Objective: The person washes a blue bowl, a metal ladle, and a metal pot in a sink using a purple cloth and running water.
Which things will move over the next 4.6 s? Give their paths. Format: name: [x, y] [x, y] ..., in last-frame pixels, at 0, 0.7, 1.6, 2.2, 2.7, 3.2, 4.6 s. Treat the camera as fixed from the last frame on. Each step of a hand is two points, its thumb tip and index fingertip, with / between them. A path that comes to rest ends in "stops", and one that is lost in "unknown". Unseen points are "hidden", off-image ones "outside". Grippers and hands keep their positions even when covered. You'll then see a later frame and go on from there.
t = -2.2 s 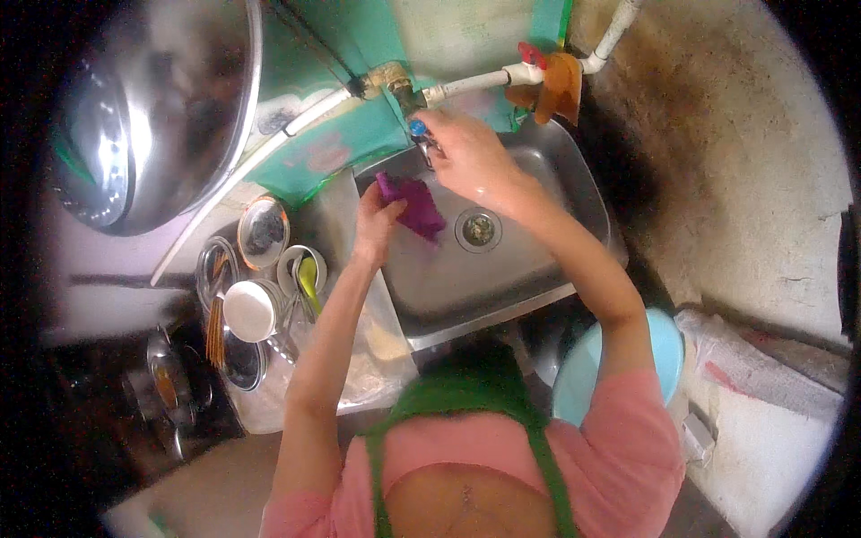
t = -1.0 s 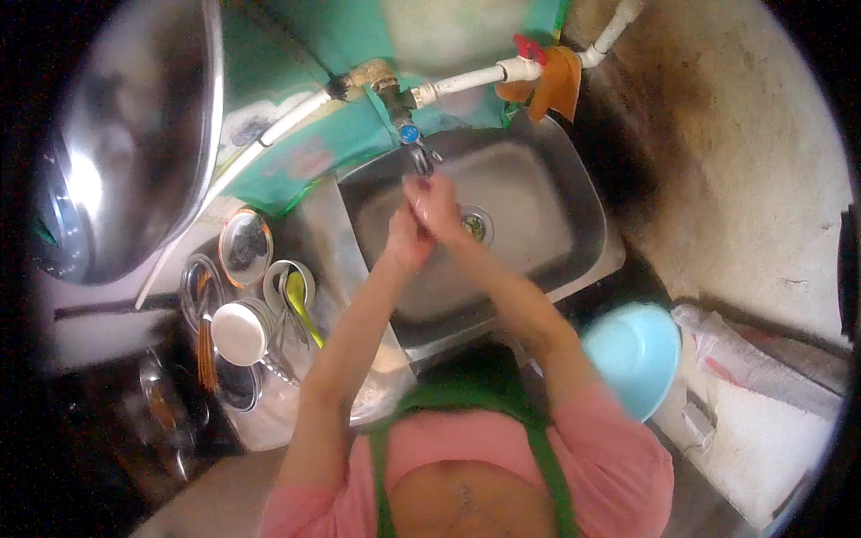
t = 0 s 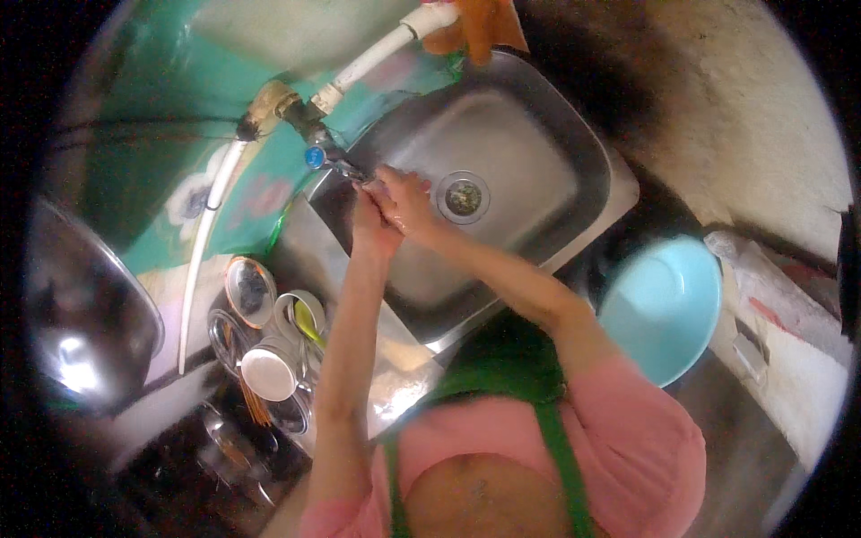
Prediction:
purple cloth: [381, 208] hidden [379, 362] [403, 523] outside [309, 536] outside
metal ladle with black handle: hidden hidden hidden [223, 489] [223, 489] [223, 489] [227, 537]
left hand: [358, 180]/[399, 171] [357, 196]/[384, 183] [390, 370]/[404, 345] outside outside outside outside
right hand: [372, 188]/[377, 179] [366, 207]/[366, 186] [370, 371]/[366, 349] [378, 523]/[383, 514] outside [303, 534]/[306, 530] outside

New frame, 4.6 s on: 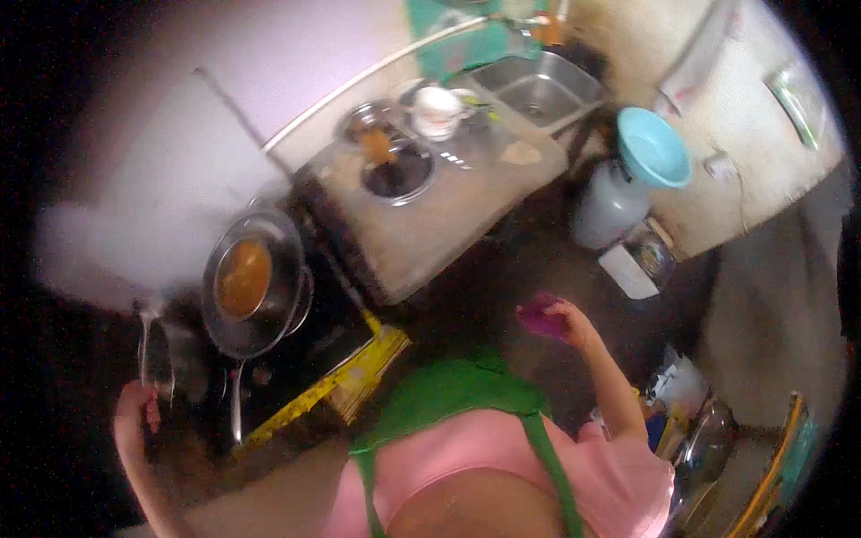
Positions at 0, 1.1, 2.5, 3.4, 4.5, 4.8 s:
purple cloth: [542, 316] [603, 33] [582, 41] [585, 29] [582, 34] [582, 42]
metal ladle with black handle: [145, 356] [573, 56] [565, 52] [575, 60] [571, 65] [568, 61]
left hand: [145, 381]/[148, 390] [588, 36]/[589, 38] [590, 37]/[586, 35] [602, 29]/[600, 31] [601, 41]/[599, 43] [594, 45]/[588, 44]
right hand: [549, 310]/[532, 302] [608, 26]/[603, 27] [580, 39]/[577, 40] [584, 23]/[578, 23] [580, 32]/[575, 34] [578, 41]/[574, 41]

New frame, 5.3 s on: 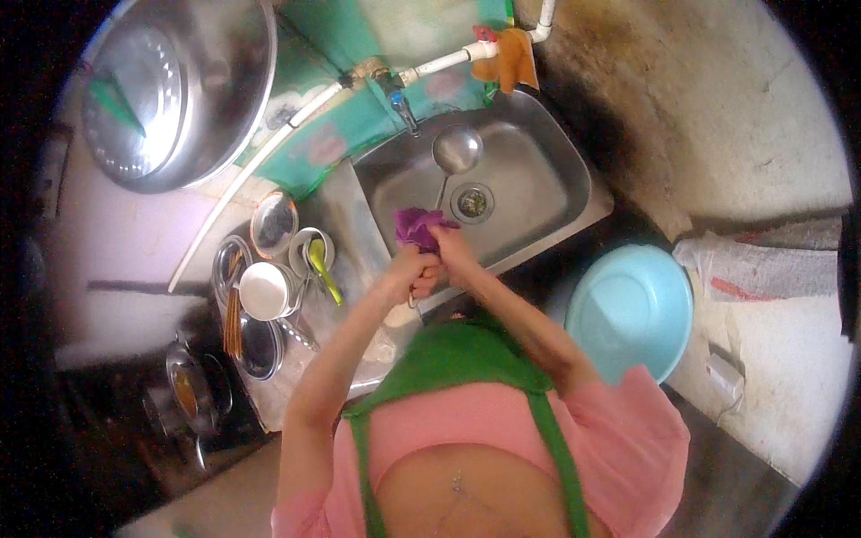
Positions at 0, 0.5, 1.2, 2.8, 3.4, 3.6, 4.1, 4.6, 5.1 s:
purple cloth: [421, 227] [468, 180] [457, 206] [438, 175] [409, 181] [410, 160] [415, 151] [408, 210] [421, 189]
metal ladle with black handle: [440, 199] [455, 222] [436, 210] [402, 217] [409, 220] [415, 213] [407, 203] [402, 178] [408, 198]
left hand: [442, 259]/[433, 260] [463, 262]/[453, 276] [419, 244]/[404, 249] [408, 255]/[399, 269] [412, 259]/[406, 263] [419, 252]/[412, 261] [418, 247]/[410, 257] [407, 233]/[402, 234] [412, 227]/[408, 233]
right hand: [429, 225]/[420, 228] [469, 170]/[454, 174] [467, 189]/[467, 184] [436, 181]/[433, 177] [402, 186]/[398, 184] [407, 149]/[408, 145] [427, 156]/[421, 145] [407, 203]/[403, 200] [407, 180]/[412, 179]

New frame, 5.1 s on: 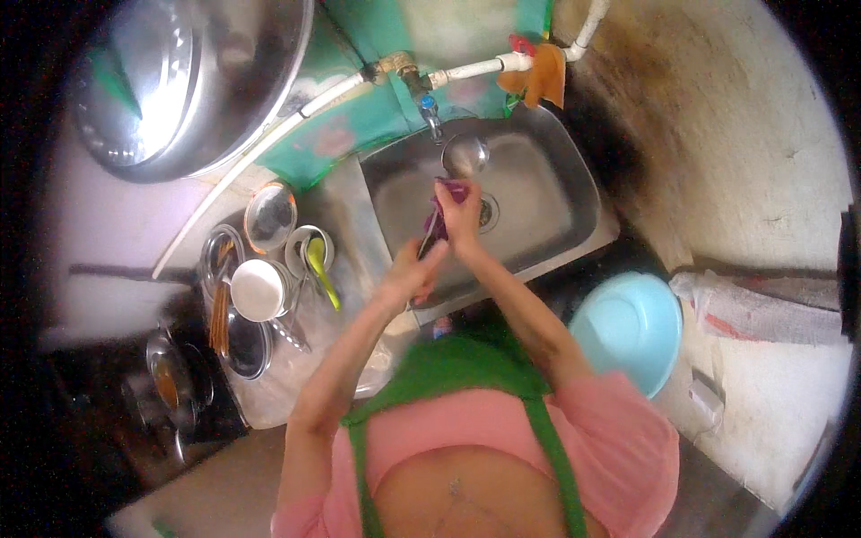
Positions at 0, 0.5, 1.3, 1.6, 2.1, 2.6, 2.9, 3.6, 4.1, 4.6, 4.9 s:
purple cloth: [445, 204] [455, 257] [453, 89] [430, 102] [473, 196] [507, 170] [521, 162] [480, 166] [446, 147] [462, 135] [449, 117]
metal ladle with black handle: [436, 215] [445, 217] [434, 185] [436, 180] [447, 173] [477, 162] [487, 150] [447, 151] [396, 153] [398, 169] [383, 180]
left hand: [439, 249]/[431, 252] [453, 223]/[441, 230] [435, 145]/[438, 147] [425, 139]/[433, 143] [399, 155]/[418, 150] [428, 159]/[435, 155] [442, 158]/[441, 155] [416, 145]/[422, 143] [392, 128]/[410, 133] [408, 154]/[414, 145] [396, 164]/[404, 158]
right hand: [431, 193]/[435, 192] [440, 242]/[437, 247] [449, 103]/[450, 94] [435, 109]/[430, 94] [473, 201]/[461, 193] [517, 170]/[514, 158] [528, 169]/[527, 159] [481, 176]/[471, 166] [454, 145]/[447, 134] [445, 124]/[439, 118] [432, 94]/[441, 102]

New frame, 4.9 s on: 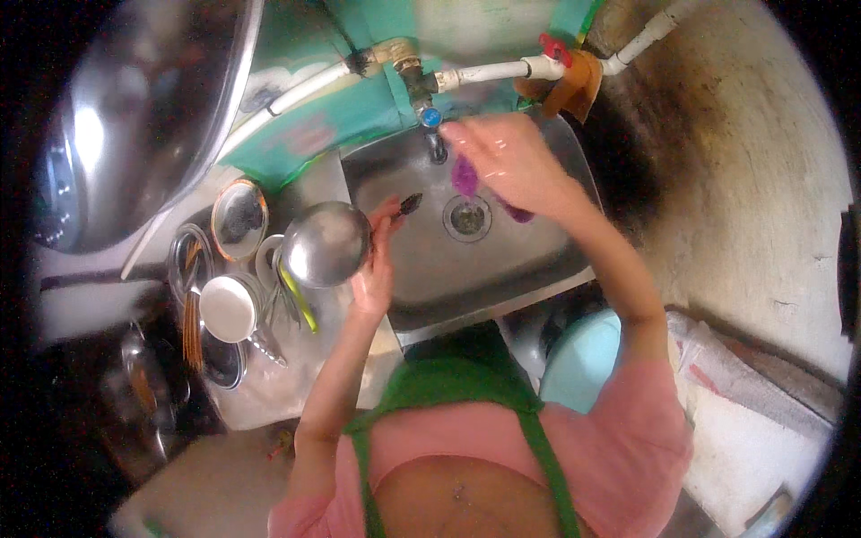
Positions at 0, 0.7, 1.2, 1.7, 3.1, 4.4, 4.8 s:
purple cloth: [468, 176] [411, 366] [256, 485] [350, 404] [246, 526] [219, 511] [255, 527]
metal ladle with black handle: [366, 226] [392, 266] [191, 334] [212, 320] [242, 330] stops
metal pot with black handle: hidden [125, 402] [125, 402] [125, 402] [125, 402] [113, 400] [85, 411]
left hand: [385, 221]/[395, 209] [303, 384]/[313, 365] [171, 455]/[183, 455] [186, 393]/[197, 397] outside [117, 470]/[118, 471] [126, 509]/[125, 507]
right hand: [447, 140]/[458, 145] [386, 339]/[376, 317] [226, 465]/[203, 453] [332, 400]/[337, 375] [235, 521]/[238, 521] [214, 506]/[217, 505] [251, 524]/[251, 521]

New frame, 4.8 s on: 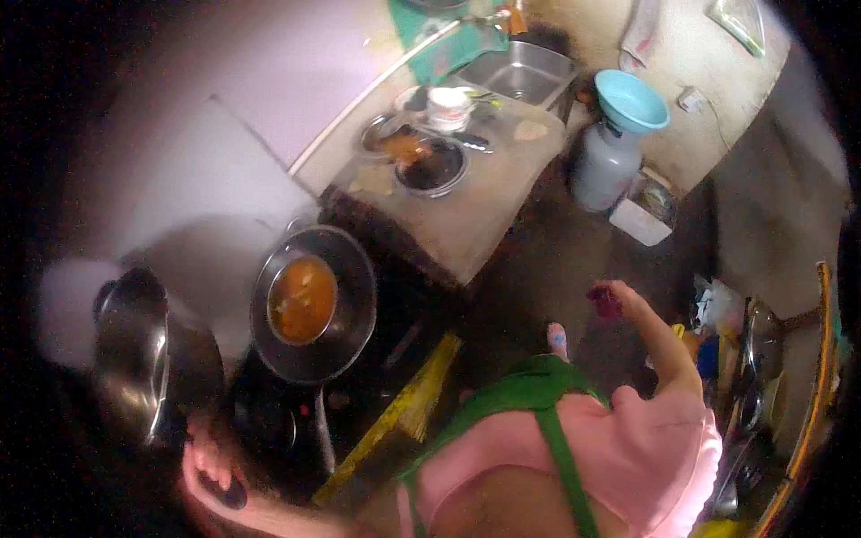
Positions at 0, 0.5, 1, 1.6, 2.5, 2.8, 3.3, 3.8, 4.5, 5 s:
purple cloth: [604, 301] [702, 130] [666, 41] outside [530, 30] [521, 42] hidden hidden [506, 38] [523, 14]
metal pot with black handle: [155, 360] [418, 93] [545, 61] [519, 67] [524, 82] [526, 86] stops
left hand: [191, 467]/[187, 444] [660, 31]/[661, 40] outside/[601, 3] [555, 2]/[557, 4] [536, 27]/[534, 30] [532, 31]/[531, 33] [530, 30]/[528, 33] [530, 31]/[529, 34] [539, 30]/[539, 35] [541, 29]/[541, 33]
right hand: [596, 291]/[591, 299] [701, 120]/[688, 117] [662, 32]/[651, 33] outside [521, 25]/[518, 32] [532, 41]/[527, 42] [516, 42]/[514, 47] [531, 33]/[523, 36] [508, 41]/[507, 42] [519, 7]/[518, 11]

